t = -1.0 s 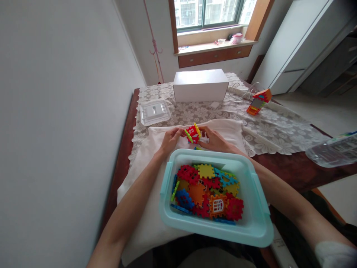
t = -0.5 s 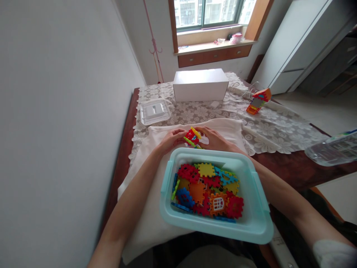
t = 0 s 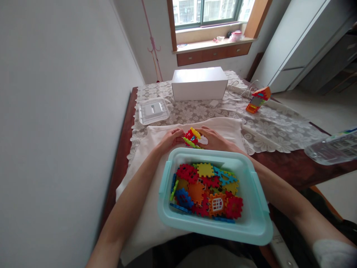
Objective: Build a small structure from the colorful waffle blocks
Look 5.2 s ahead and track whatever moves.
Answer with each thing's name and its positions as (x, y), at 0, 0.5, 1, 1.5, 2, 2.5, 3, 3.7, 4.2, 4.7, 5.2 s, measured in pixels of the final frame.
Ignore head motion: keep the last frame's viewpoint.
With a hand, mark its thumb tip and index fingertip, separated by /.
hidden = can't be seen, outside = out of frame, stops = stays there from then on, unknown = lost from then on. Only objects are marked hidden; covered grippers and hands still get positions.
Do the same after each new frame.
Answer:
red, yellow and green waffle block structure: (191, 138) (189, 136) (190, 133) (190, 135) (191, 135) (193, 134) (193, 133) (194, 131) (194, 136) (194, 133) (194, 131)
left hand: (185, 131)/(184, 135) (184, 132)/(185, 133) (185, 135)/(187, 131) (185, 139)/(187, 134) (185, 137)/(185, 134) (186, 138)/(184, 133) (188, 140)/(187, 131) (193, 143)/(193, 130) (193, 146)/(193, 133) unknown
right hand: (196, 144)/(190, 132) (197, 144)/(189, 131) (196, 143)/(190, 126) (196, 142)/(190, 127) (195, 142)/(190, 126) (194, 142)/(193, 127) (195, 137)/(195, 125) (202, 133)/(193, 127) (203, 137)/(190, 130) (202, 133)/(199, 129) (199, 131)/(196, 127)

